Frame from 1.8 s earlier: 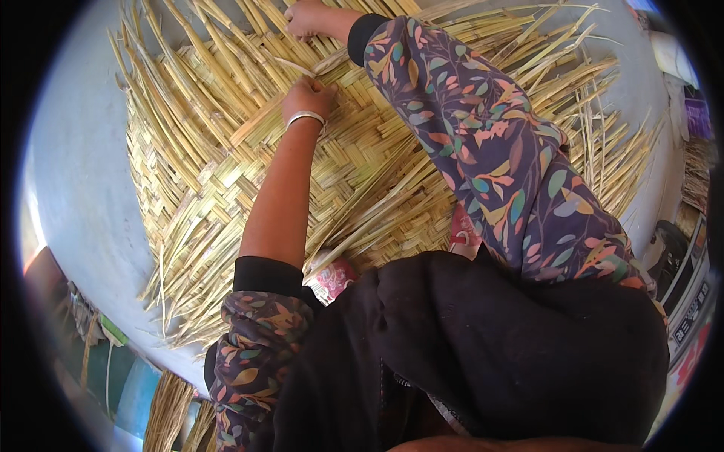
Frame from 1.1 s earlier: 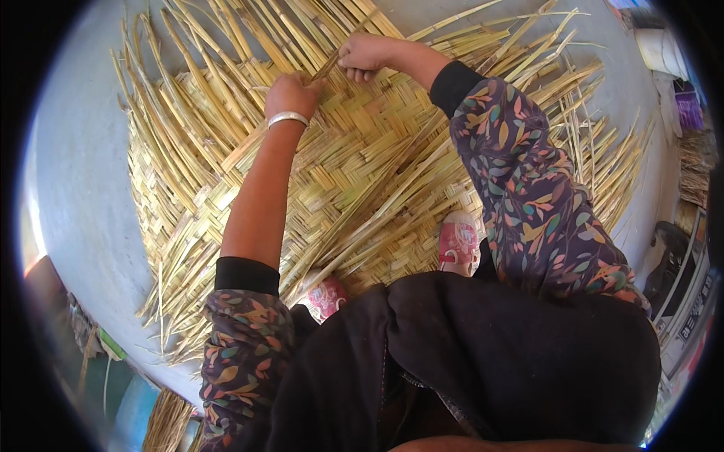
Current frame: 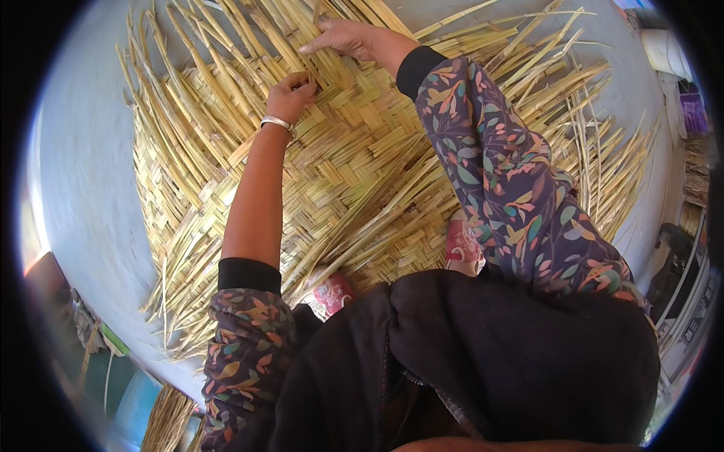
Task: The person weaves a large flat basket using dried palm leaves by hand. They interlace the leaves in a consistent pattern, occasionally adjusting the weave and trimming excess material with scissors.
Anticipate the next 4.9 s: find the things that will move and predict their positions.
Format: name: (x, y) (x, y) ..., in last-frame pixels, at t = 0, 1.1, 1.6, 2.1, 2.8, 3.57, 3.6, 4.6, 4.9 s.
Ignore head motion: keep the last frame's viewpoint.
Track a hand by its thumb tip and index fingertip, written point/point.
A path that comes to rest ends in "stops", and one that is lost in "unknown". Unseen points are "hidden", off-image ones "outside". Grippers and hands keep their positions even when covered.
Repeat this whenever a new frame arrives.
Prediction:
long flat dried palm strip: (296, 88) (343, 67) (325, 58) (331, 62) (325, 65) (338, 66) (340, 64) (320, 40) (331, 56)
left hand: (316, 79)/(313, 76) (321, 87)/(314, 80) (316, 59)/(303, 62) (321, 69)/(308, 68) (320, 70)/(307, 68) (326, 98)/(319, 80) (332, 92)/(326, 74) (352, 40)/(342, 51) (352, 41)/(350, 53)
right hand: (301, 48)/(308, 33) (377, 43)/(371, 40) (369, 29)/(359, 22) (373, 39)/(367, 31) (363, 43)/(363, 36) (384, 41)/(378, 41) (392, 35)/(384, 36) (341, 21)/(356, 15) (351, 15)/(353, 12)

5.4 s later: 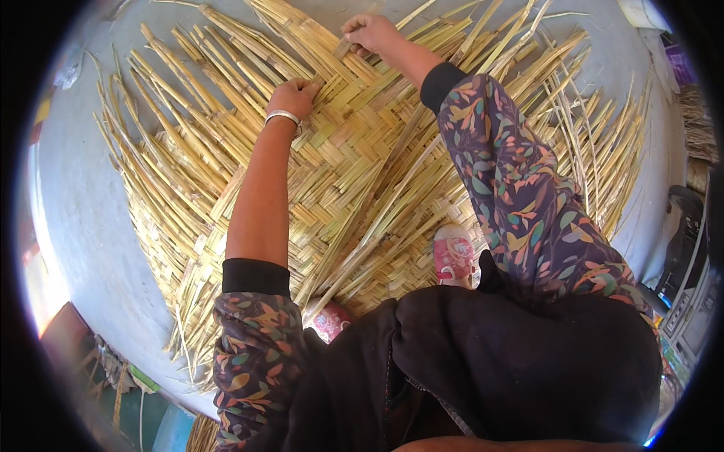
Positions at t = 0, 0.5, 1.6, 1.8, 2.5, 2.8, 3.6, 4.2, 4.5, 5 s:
long flat dried palm strip: (317, 86) (319, 92) (310, 93) (299, 95) (238, 174) (238, 174) (177, 239) (184, 234) (256, 149) (256, 149)
left hand: (317, 83)/(311, 88) (324, 106)/(312, 90) (342, 125)/(322, 104) (291, 130)/(281, 108) (225, 251)/(199, 238) (229, 248)/(205, 235) (155, 293)/(155, 291) (168, 292)/(169, 286) (167, 296)/(170, 307) (307, 271)/(301, 262)
right hand: (342, 34)/(341, 31) (365, 48)/(365, 44) (365, 77)/(362, 70) (361, 73)/(357, 72) (286, 160)/(271, 132) (292, 161)/(274, 132) (302, 147)/(280, 121) (304, 144)/(282, 117) (300, 140)/(274, 117) (441, 118)/(430, 96)

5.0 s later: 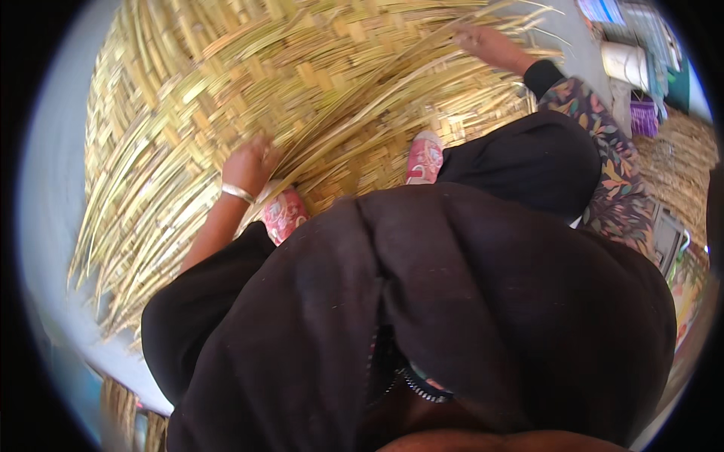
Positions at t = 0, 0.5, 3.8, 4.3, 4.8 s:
long flat dried palm strip: (322, 113) (303, 92) hidden (89, 105) (155, 72)
left hand: (272, 150)/(265, 142) (250, 145)/(250, 150) unknown
right hand: (451, 39)/(444, 26) (443, 76)/(435, 78) outside unknown

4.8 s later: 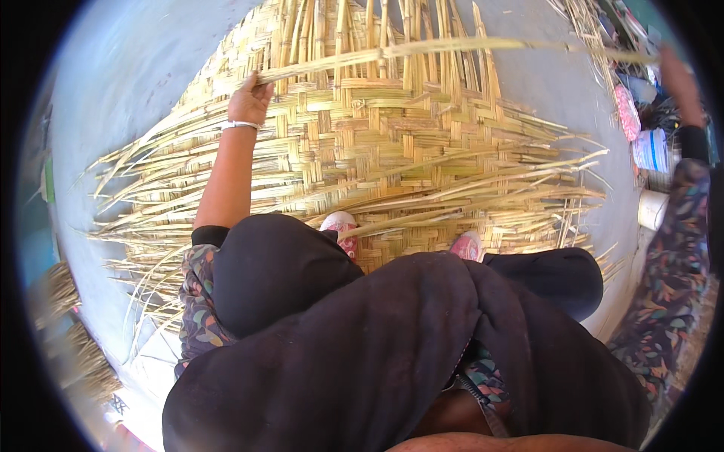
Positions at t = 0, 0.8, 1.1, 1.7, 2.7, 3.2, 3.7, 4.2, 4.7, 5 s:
long flat dried palm strip: (305, 67) hidden hidden hidden (297, 25) (262, 79) (273, 81) (273, 89) (297, 79) (297, 82)
left hand: (253, 72)/(258, 72) (281, 58)/(273, 57) (285, 44)/(283, 53) (304, 22)/(307, 33) (272, 9)/(277, 9) (230, 77)/(233, 77) (276, 69)/(271, 73) (277, 68)/(271, 70) (275, 75)/(268, 73) (268, 82)/(262, 80)
right hand: (635, 56)/(630, 39) (371, 30)/(369, 34) (358, 34)/(352, 41) (341, 49)/(336, 54) (339, 58)/(338, 59) (377, 75)/(381, 78) (372, 69)/(388, 74) (378, 58)/(391, 61) (388, 70)/(396, 71) (379, 72)/(391, 73)

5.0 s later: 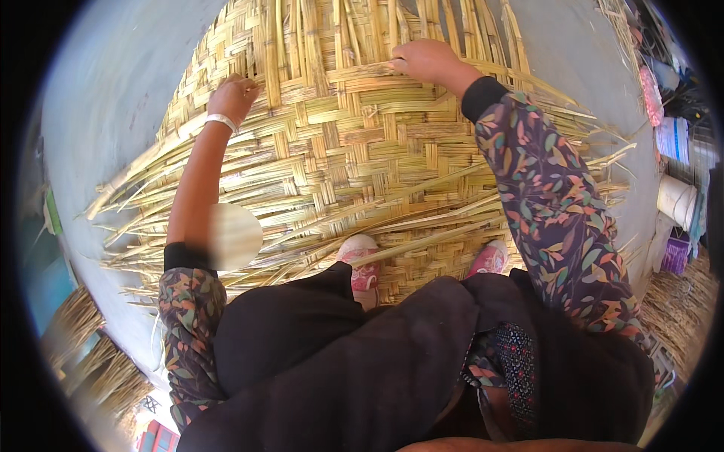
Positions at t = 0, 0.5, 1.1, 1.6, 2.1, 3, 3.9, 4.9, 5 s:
long flat dried palm strip: (294, 85) (357, 73) (402, 68) (423, 64) (561, 79) (661, 114) (385, 62) (349, 64) (343, 67)
left hand: (260, 88)/(252, 86) (343, 90)/(319, 82) (316, 90)/(301, 88) (305, 95)/(290, 90) (541, 17)/(523, 5) (653, 105)/(642, 105) (373, 71)/(362, 60) (367, 50)/(356, 59) (359, 52)/(348, 62)
right hand: (392, 63)/(406, 63) (456, 69)/(452, 72) (556, 84)/(553, 82) (571, 85)/(568, 84) (677, 99)/(666, 89) (676, 142)/(670, 141) (470, 151)/(467, 169) (396, 26)/(411, 26) (388, 24)/(400, 25)

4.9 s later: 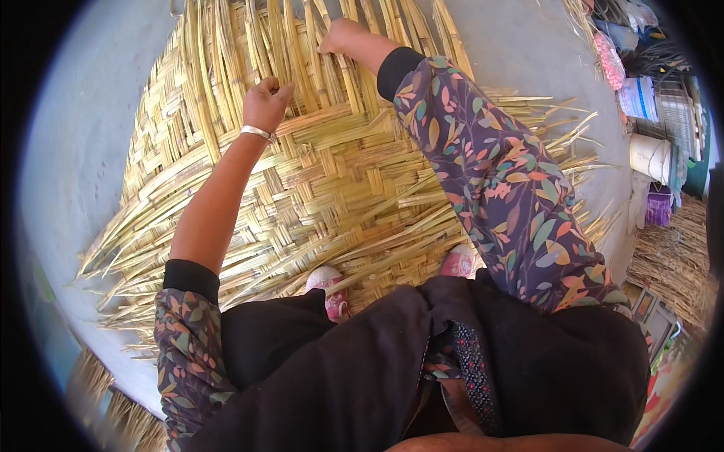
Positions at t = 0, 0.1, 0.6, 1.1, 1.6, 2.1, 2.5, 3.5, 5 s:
long flat dried palm strip: (278, 102) (273, 107) (275, 104) (297, 91) (319, 99) (379, 80) (350, 76) (363, 91) (348, 88)
left hand: (291, 86)/(283, 96) (284, 89)/(276, 101) (285, 88)/(280, 96) (299, 95)/(294, 94) (294, 92)/(291, 83) (385, 88)/(369, 85) (364, 68)/(357, 69) (348, 75)/(351, 66) (333, 76)/(316, 67)
right hand: (319, 50)/(334, 45) (309, 51)/(323, 48) (309, 61)/(327, 45) (325, 45)/(327, 35) (378, 84)/(374, 78) (433, 67)/(425, 73) (367, 51)/(378, 43) (411, 78)/(413, 74) (407, 81)/(407, 79)

